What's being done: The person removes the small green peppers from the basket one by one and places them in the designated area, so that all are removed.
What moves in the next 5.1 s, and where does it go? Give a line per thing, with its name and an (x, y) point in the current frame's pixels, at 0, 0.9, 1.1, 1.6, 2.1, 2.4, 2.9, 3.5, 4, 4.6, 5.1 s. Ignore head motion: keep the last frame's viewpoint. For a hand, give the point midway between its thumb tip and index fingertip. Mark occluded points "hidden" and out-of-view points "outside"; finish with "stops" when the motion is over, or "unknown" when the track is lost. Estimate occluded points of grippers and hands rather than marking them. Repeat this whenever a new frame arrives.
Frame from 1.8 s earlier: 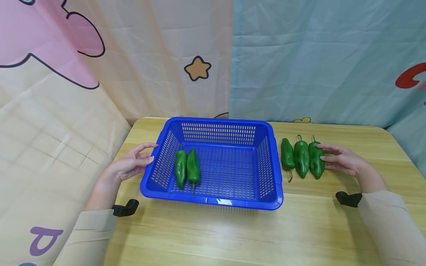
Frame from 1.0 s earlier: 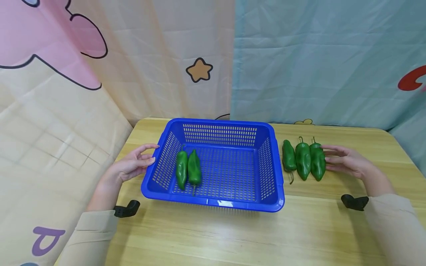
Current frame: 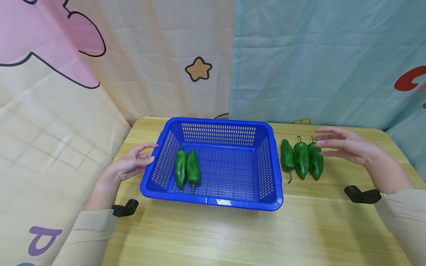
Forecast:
right hand: (320, 138) (279, 133) (269, 132) (244, 133) (222, 139) (209, 147) (194, 160) (188, 165) (185, 165) stops

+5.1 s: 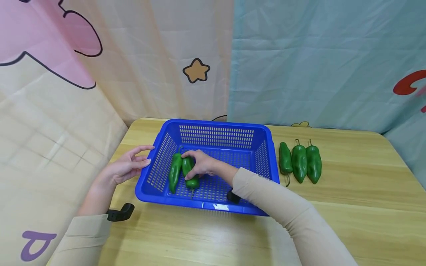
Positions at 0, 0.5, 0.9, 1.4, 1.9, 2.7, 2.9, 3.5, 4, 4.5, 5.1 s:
green pepper: (190, 172) (191, 172) (191, 171) (191, 170) (191, 166) (195, 156) (196, 153) (203, 148) (215, 138) (226, 133) (250, 127)
right hand: (181, 169) (183, 168) (183, 168) (184, 165) (185, 160) (190, 149) (192, 145) (201, 139) (214, 127) (226, 122) (251, 116)

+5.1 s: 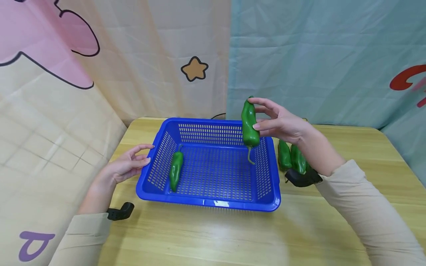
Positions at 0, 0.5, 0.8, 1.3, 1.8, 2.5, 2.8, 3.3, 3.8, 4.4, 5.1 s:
green pepper: (250, 124) (270, 122) (279, 124) (297, 126) (309, 131) (331, 144) (336, 149) (339, 157) (336, 162) (331, 165) (329, 161)
right hand: (250, 113) (272, 111) (282, 112) (301, 115) (315, 120) (337, 133) (341, 139) (344, 149) (341, 156) (337, 159) (333, 154)

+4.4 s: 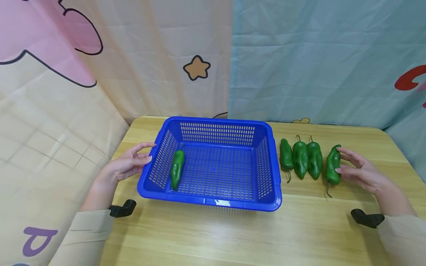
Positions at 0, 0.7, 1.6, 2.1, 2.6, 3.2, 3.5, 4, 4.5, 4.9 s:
green pepper: (333, 166) (331, 162) (327, 158) (327, 157) (329, 160) stops
right hand: (339, 160) (335, 155) (331, 152) (329, 151) (336, 150) (334, 147) (327, 144) (307, 137) (290, 136) (277, 136)

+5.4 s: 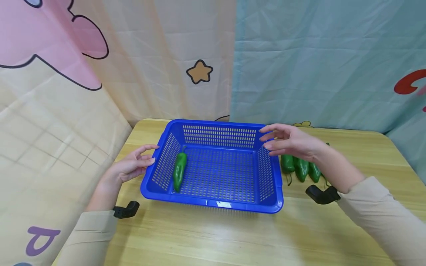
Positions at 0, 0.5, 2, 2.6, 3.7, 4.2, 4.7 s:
right hand: (263, 139) (247, 140) (195, 158) (182, 165) (176, 164) stops

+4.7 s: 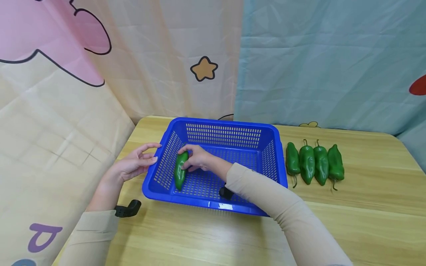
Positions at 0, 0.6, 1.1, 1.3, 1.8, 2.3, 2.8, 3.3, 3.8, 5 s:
green pepper: (180, 170) (182, 167) (182, 163) (181, 159) (185, 156) (192, 154) (197, 155) (210, 150) (218, 144) (240, 137)
right hand: (178, 163) (178, 161) (179, 154) (179, 150) (182, 145) (190, 143) (195, 143) (209, 138) (219, 133) (244, 126)

